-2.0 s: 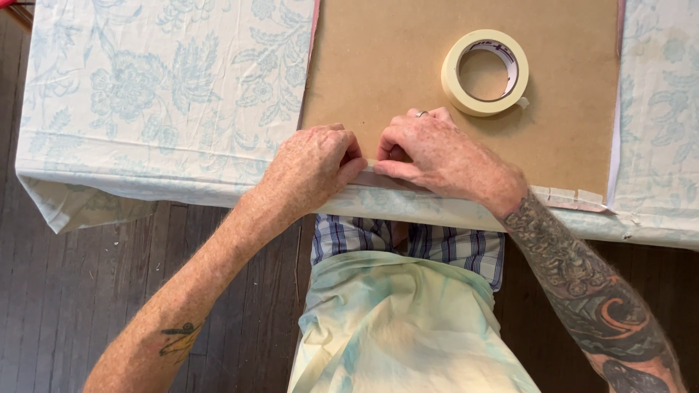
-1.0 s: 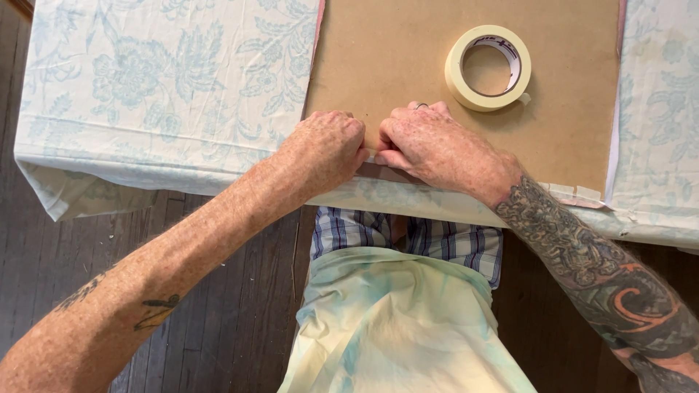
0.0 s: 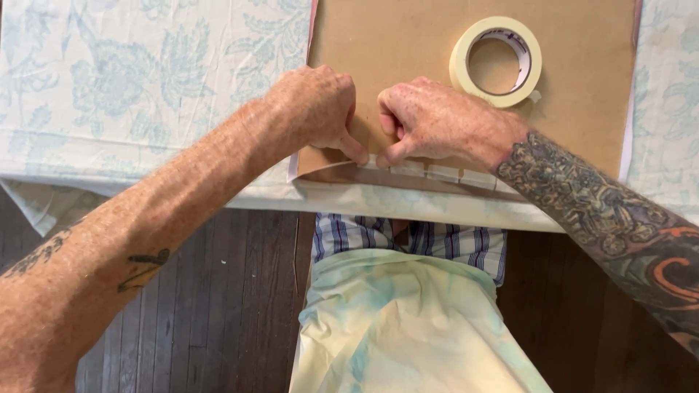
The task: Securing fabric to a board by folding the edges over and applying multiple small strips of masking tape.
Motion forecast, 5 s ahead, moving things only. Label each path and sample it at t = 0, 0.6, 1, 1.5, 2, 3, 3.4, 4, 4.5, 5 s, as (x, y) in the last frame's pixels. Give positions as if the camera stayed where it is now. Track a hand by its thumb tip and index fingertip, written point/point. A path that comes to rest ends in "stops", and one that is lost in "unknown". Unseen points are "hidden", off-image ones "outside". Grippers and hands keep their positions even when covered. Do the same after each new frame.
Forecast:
small strip of masking tape: (372, 163) (368, 158) (385, 167) (387, 163) (510, 156) (510, 156) (510, 156) hidden hidden hidden
pinkish fabric: (426, 182) (428, 181) (436, 179) (439, 178) (461, 183) (468, 182) (478, 182) stops
left hand: (368, 168)/(331, 140) (380, 171)/(328, 128) (366, 150)/(331, 135) (383, 157)/(334, 121) (398, 145)/(400, 157) (439, 215)/(430, 149) (463, 200)/(469, 161) (473, 127)/(478, 121) (446, 120)/(450, 119) (440, 130)/(439, 126)
right hand: (390, 163)/(400, 139) (391, 157)/(403, 142) (393, 152)/(402, 138) (434, 125)/(449, 116) (561, 169)/(555, 157) (538, 139)/(547, 109) (540, 120)/(555, 91) (534, 104)/(542, 82) (532, 101)/(540, 84) (531, 99)/(537, 83)

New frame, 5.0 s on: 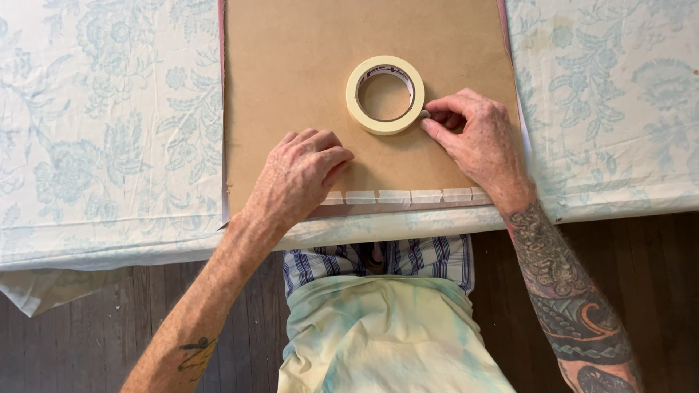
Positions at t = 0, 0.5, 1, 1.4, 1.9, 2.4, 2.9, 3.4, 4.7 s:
roll of masking tape: (386, 95) (385, 95) (382, 95) (390, 93) (397, 90) (397, 86) (400, 74) (405, 87) (405, 87)
small strip of masking tape: hidden hidden (429, 132) (439, 118) (449, 121) (451, 112) (379, 163) (304, 216) (257, 209)
pinkish fabric: (377, 209) (377, 209) (377, 209) (377, 209) (377, 209) (377, 209) (377, 209) (377, 209) (306, 211)
left hand: (348, 166)/(347, 163) (379, 142)/(394, 109) (409, 130)/(419, 121) (420, 134)/(436, 116) (430, 122)/(443, 117) (446, 107)/(441, 107) (444, 104)/(457, 52) (257, 218)/(240, 199) (238, 218)/(227, 219)
right hand: (422, 124)/(423, 111) (420, 122)/(424, 110) (440, 139)/(442, 133) (429, 132)/(462, 84) (442, 127)/(453, 103) (449, 114)/(453, 113) (321, 300)/(319, 298) (311, 220)/(305, 211) (254, 207)/(255, 196)

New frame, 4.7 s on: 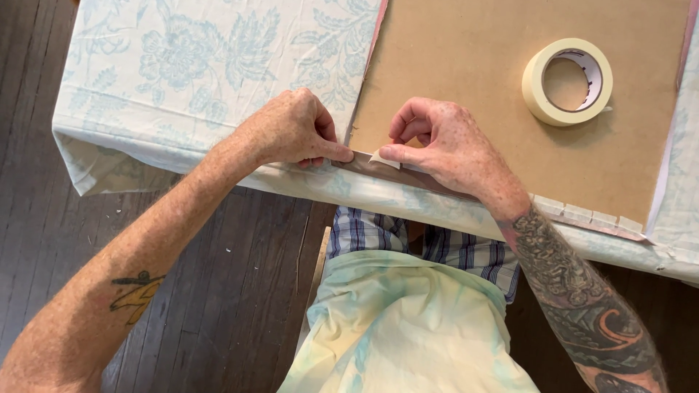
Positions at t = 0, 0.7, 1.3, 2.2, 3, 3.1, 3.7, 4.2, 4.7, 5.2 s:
left hand: (349, 161)/(333, 158) (350, 160)/(333, 157) (347, 159)/(332, 156) (348, 160)/(331, 158) (355, 154)/(365, 134) (371, 163)/(375, 140) (372, 158)/(378, 152) (373, 158)/(374, 153) (372, 158)/(374, 153) (369, 155)/(364, 154)
right hand: (384, 155)/(388, 143) (382, 158)/(389, 143) (380, 158)/(389, 145) (398, 160)/(413, 131) (401, 161)/(394, 144) (407, 158)/(394, 140) (389, 162)/(395, 159) (388, 150)/(398, 158) (388, 158)/(400, 160) (386, 157)/(405, 160)

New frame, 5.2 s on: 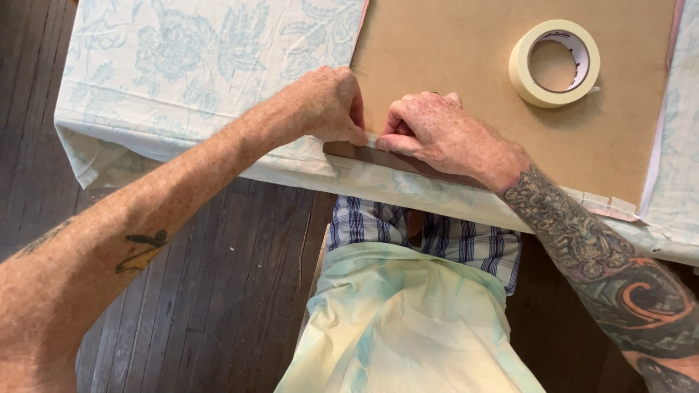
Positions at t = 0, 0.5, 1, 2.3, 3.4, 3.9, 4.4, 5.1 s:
pinkish fabric: (410, 164) (409, 165) (411, 165) (423, 170) (430, 174) (443, 173) (432, 170) (433, 169)
left hand: (361, 141)/(357, 140) (361, 144)/(356, 140) (358, 143)/(354, 138) (355, 144)/(346, 135) (359, 152)/(324, 125) (351, 112)/(357, 107) (389, 185)/(378, 150) (377, 196)/(368, 156)
right hand: (377, 142)/(397, 145) (379, 143)/(398, 146) (378, 143)/(396, 144) (376, 144)/(403, 146) (383, 149)/(403, 132) (407, 126)/(406, 127) (382, 136)/(398, 142) (388, 140)/(404, 145)

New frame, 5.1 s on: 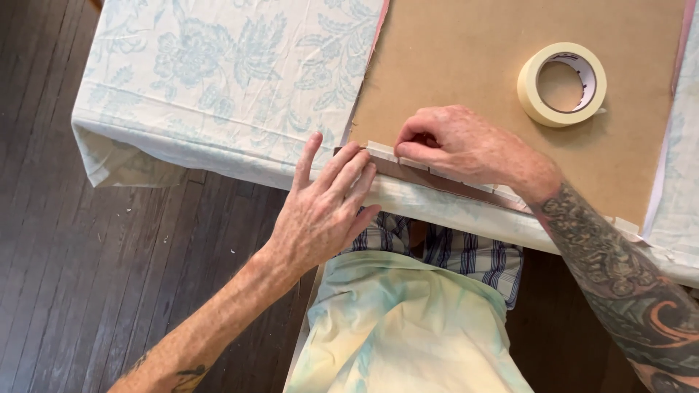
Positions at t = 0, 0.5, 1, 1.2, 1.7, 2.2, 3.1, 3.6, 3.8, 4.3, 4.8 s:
pinkish fabric: (437, 182) (442, 182) (441, 183) (441, 182) (436, 182) (431, 182) (416, 180) (421, 181) (426, 181) (428, 178) (434, 181)
left hand: (381, 206)/(374, 167) (340, 165)/(324, 147) (328, 161)/(327, 157) (327, 160)/(327, 157) (335, 157)/(327, 160) (336, 156)/(324, 157) (333, 152)/(321, 157) (334, 150)/(320, 155) (334, 154)/(323, 153) (394, 204)/(395, 183) (387, 159)/(392, 156)
right hand: (394, 152)/(409, 157) (428, 132)/(430, 138) (436, 155)/(433, 159) (434, 156)/(434, 160) (423, 156)/(432, 155) (419, 158)/(428, 155) (366, 139)/(369, 148) (368, 132)/(364, 137) (407, 151)/(407, 153) (441, 176)/(437, 176) (433, 158)/(424, 157)

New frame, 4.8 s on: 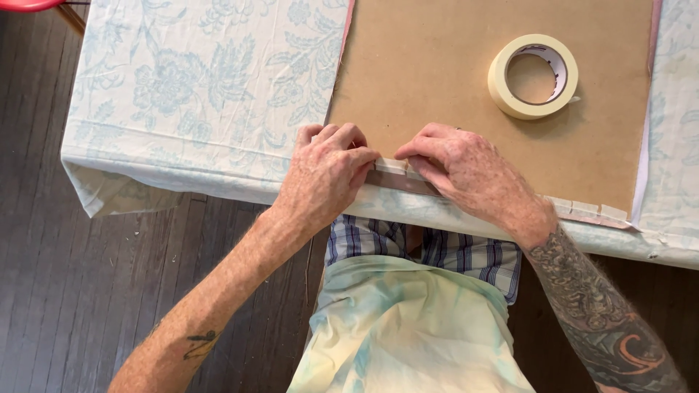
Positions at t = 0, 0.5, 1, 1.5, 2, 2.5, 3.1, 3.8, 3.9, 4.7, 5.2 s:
pinkish fabric: (415, 186) (409, 185) (403, 184) (399, 184) (396, 183) (415, 185) (400, 182) (398, 181) (404, 182) (411, 186) (415, 186)
left hand: (368, 167)/(373, 164) (350, 169)/(357, 167) (341, 175)/(346, 167) (345, 171)/(348, 164) (348, 168)/(350, 159) (377, 160)/(371, 162) (377, 158)/(374, 158) (377, 166)/(379, 162) (377, 165)/(381, 160) (379, 166)/(380, 161) (380, 163)/(375, 164)
right hand: (409, 163)/(401, 163) (389, 157)/(388, 166) (383, 156)/(386, 164) (381, 153)/(386, 161) (382, 155)/(385, 159) (402, 149)/(397, 146) (388, 159)/(396, 156) (388, 165)/(397, 161) (388, 162)/(396, 160) (394, 168)/(398, 170) (395, 167)/(406, 167)

